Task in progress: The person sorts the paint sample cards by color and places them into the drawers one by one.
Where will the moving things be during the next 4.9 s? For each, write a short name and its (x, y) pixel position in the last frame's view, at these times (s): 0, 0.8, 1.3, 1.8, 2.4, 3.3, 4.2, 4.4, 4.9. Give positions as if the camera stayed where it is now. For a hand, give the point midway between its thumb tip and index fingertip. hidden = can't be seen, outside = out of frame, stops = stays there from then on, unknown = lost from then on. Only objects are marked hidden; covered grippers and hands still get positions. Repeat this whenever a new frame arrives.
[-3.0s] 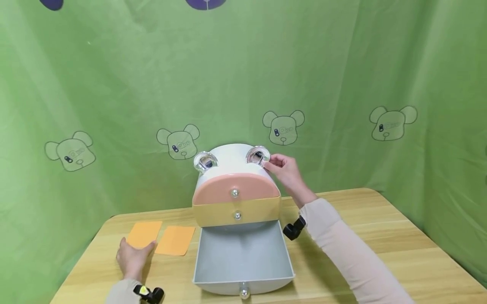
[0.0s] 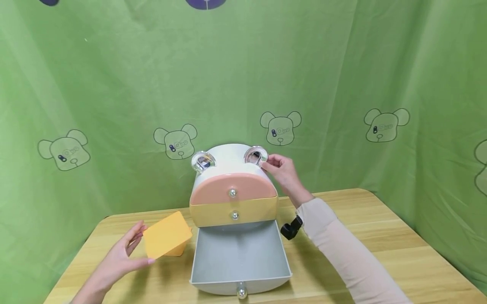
orange paint sample card: (167, 235) (219, 252) (242, 260) stops
orange paint sample card: (176, 249) (176, 249) (176, 249) (176, 249) (174, 241) (176, 240) (175, 240) (175, 240) (172, 228)
left hand: (162, 238) (213, 247) (208, 235) (182, 232) (178, 246) (182, 245) (183, 247) (183, 247) (178, 236)

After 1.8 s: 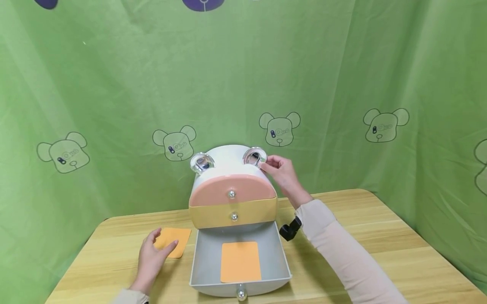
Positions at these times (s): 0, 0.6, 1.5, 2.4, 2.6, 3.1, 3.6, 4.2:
orange paint sample card: (173, 241) (173, 243) (175, 242) (174, 242) (174, 241) (171, 230) (166, 235) (218, 255)
left hand: (182, 233) (177, 248) (182, 246) (182, 249) (182, 248) (178, 237) (167, 238) (215, 252)

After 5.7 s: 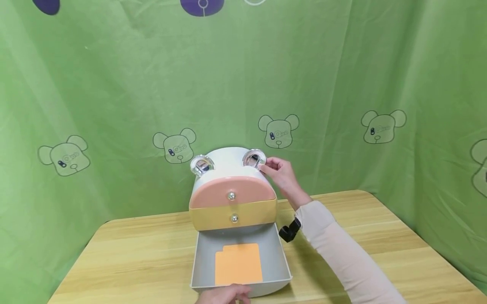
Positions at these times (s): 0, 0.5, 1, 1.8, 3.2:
orange paint sample card: (243, 260) (243, 260) (241, 257) (239, 233) hidden
orange paint sample card: (235, 269) (235, 269) (234, 264) (233, 239) hidden
gray plastic drawer with silver knob: (240, 261) (240, 259) (239, 256) (239, 240) hidden

